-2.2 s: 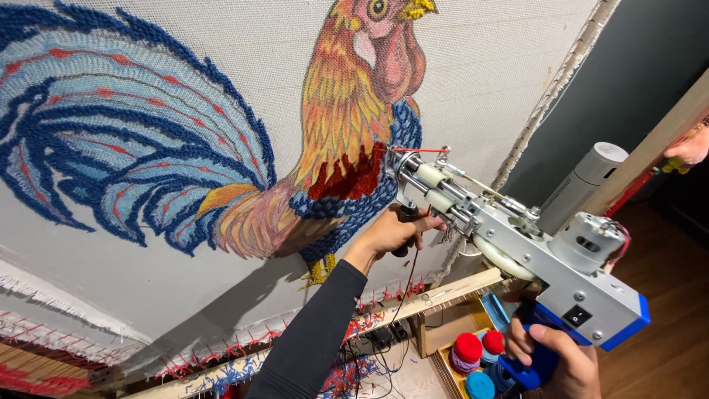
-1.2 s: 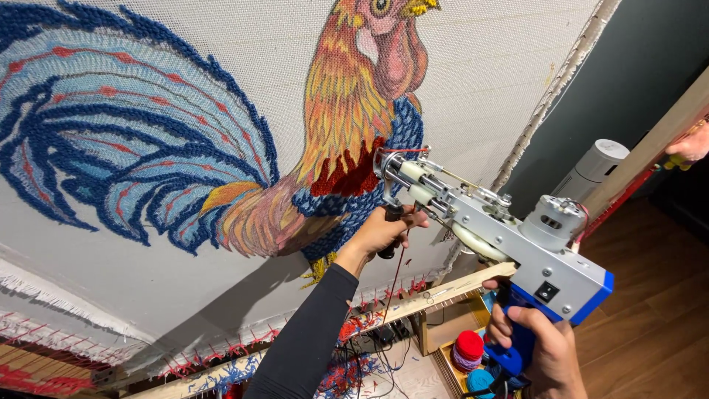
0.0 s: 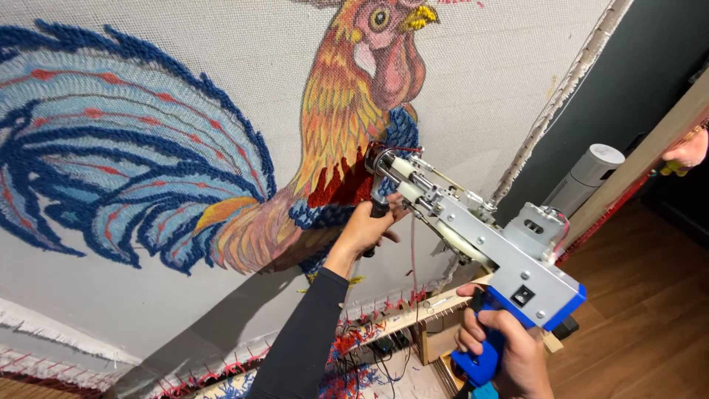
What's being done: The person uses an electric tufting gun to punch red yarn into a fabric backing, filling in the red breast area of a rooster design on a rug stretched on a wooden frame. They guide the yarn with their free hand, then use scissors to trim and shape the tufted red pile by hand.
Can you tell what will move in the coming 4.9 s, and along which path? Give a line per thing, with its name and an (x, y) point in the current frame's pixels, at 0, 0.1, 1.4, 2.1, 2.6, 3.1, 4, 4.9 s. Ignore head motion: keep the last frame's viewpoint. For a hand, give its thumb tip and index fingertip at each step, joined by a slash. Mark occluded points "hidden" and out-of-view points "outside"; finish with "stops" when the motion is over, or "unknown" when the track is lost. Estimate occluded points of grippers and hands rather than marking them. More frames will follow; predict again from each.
silver and blue tufting gun: (487, 238) (494, 242) (389, 265) (383, 277) (383, 283) (379, 287) (472, 265) (540, 252)
left hand: (398, 212)/(401, 197) (404, 213)/(402, 195) (321, 277)/(324, 283) (321, 286)/(319, 286) (316, 289)/(314, 290) (309, 289)/(309, 291) (377, 253)/(376, 252) (440, 223)/(444, 222)
right hand: (484, 314)/(464, 292) (495, 319)/(471, 293) (387, 181)/(393, 176) (398, 201)/(406, 201) (386, 181)/(389, 177) (380, 176)/(387, 172) (522, 335)/(501, 312) (547, 311)/(549, 311)

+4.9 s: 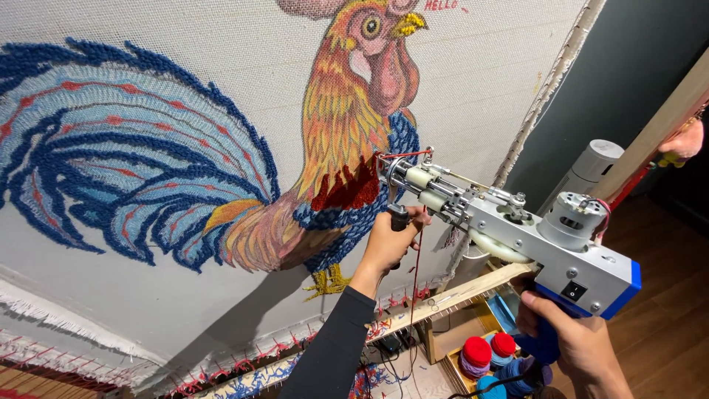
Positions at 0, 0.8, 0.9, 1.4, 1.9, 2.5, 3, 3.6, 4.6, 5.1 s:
silver and blue tufting gun: (521, 239) (491, 223) (481, 218) (473, 226) (454, 228) (471, 226) (547, 238) (574, 240) (527, 233) (523, 225)
left hand: (425, 217)/(430, 216) (410, 195)/(408, 196) (407, 194)/(405, 195) (406, 187)/(408, 199) (409, 183)/(420, 170) (404, 188)/(399, 203) (444, 197)/(442, 206) (376, 157)/(388, 165) (440, 213)/(434, 213) (439, 210)/(431, 210)
right hand: (527, 296)/(531, 297) (488, 283)/(488, 272) (476, 281)/(477, 275) (473, 282)/(478, 264) (485, 299)/(490, 286) (484, 295)/(489, 273) (576, 306)/(569, 295) (572, 305)/(554, 277) (543, 296)/(542, 286) (541, 286)/(536, 277)

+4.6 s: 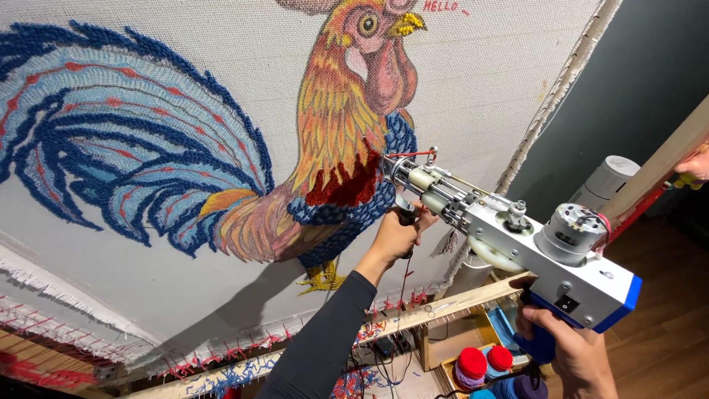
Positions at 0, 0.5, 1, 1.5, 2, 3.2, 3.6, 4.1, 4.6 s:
silver and blue tufting gun: (521, 246) (516, 238) (481, 222) (479, 221) (472, 222) (474, 223) (528, 237) (573, 241) (569, 243)
left hand: (435, 219)/(430, 219) (435, 216)/(427, 216) (416, 195)/(411, 198) (418, 188)/(412, 196) (408, 189)/(407, 200) (408, 181)/(401, 195) (431, 198)/(424, 214) (459, 209)/(459, 203) (389, 171)/(379, 175)
right hand: (530, 311)/(531, 301) (528, 301)/(525, 292) (487, 287)/(488, 267) (486, 282)/(488, 264) (490, 289)/(492, 274) (492, 293)/(497, 274) (554, 310)/(554, 294) (577, 313)/(552, 282) (577, 316)/(553, 283)

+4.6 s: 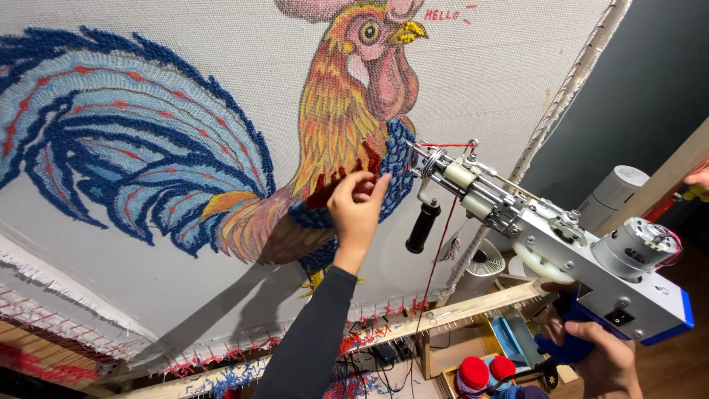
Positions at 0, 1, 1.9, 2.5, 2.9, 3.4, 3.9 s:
silver and blue tufting gun: (567, 250) (533, 246) (500, 228) (461, 231) (469, 227) (474, 226) (551, 246)
left hand: (387, 175)/(377, 179) (427, 220)/(424, 202) (428, 205)/(419, 206) (409, 206)/(408, 208) (414, 201)/(417, 204) (414, 198)/(418, 202) (441, 212)/(434, 229)
right hand: (574, 326)/(551, 291) (547, 314)/(538, 289) (509, 294)/(504, 266) (482, 296)/(493, 281) (485, 291)/(489, 277) (492, 298)/(499, 281) (578, 334)/(585, 320)

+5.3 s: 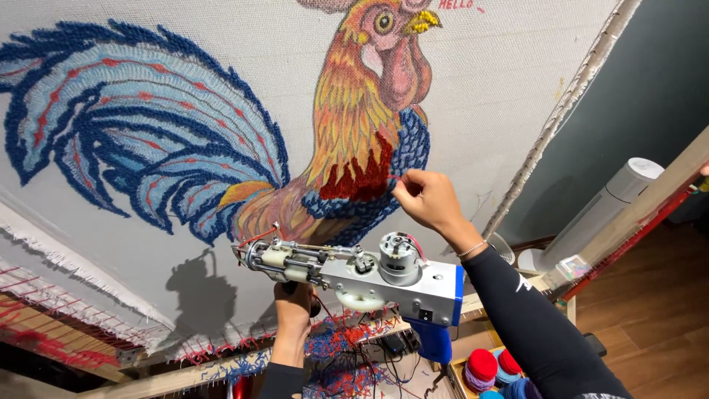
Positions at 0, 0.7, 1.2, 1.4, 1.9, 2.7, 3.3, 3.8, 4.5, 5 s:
silver and blue tufting gun: (371, 282) (366, 295) (359, 295) (359, 294) (416, 280) (636, 204) (669, 180) (652, 166) (638, 137) outside
left hand: (306, 274)/(308, 286) (302, 285)/(306, 289) (301, 290)/(301, 291) (298, 287)/(302, 293) (340, 275)/(341, 280) (544, 202)/(512, 222) (598, 148)/(560, 165) (618, 119)/(595, 140) (689, 40)/(636, 115) (557, 113)/(550, 123)
right hand: (399, 182)/(406, 188) (376, 191)/(376, 178) (369, 186)/(375, 186) (381, 218)/(385, 223) (487, 326)/(456, 308) (673, 235)/(611, 244) (667, 224)/(607, 232) (637, 211)/(598, 221) (604, 192)/(568, 193) (640, 180)/(678, 163)

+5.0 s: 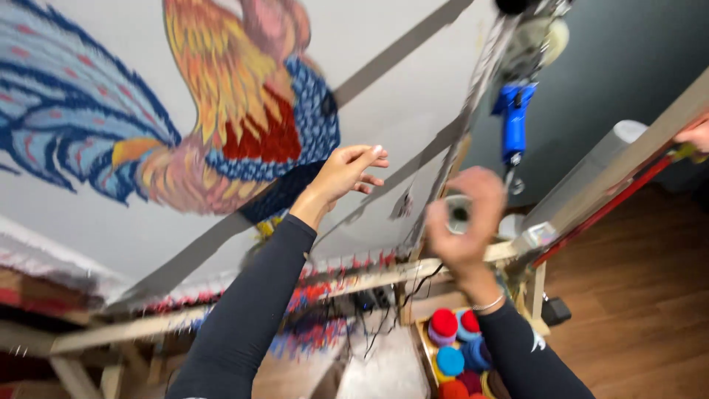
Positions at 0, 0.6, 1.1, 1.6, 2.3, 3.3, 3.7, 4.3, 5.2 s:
small metal scissors: hidden (374, 231) (376, 241) (311, 265) (287, 236) (284, 243) (276, 245) stops
left hand: (375, 149)/(385, 157) (252, 217)/(261, 227) (195, 227)/(212, 237) (228, 241)/(238, 244) (243, 254)/(240, 249) (242, 243)/(227, 210) (234, 230)/(224, 210) (231, 225)/(224, 209) (229, 224)/(223, 210)
right hand: (439, 202)/(454, 183) (368, 248)/(375, 248) (380, 251)/(380, 243) (314, 270)/(316, 263) (269, 249)/(267, 244) (262, 237)/(266, 230) (254, 235)/(256, 229) stops

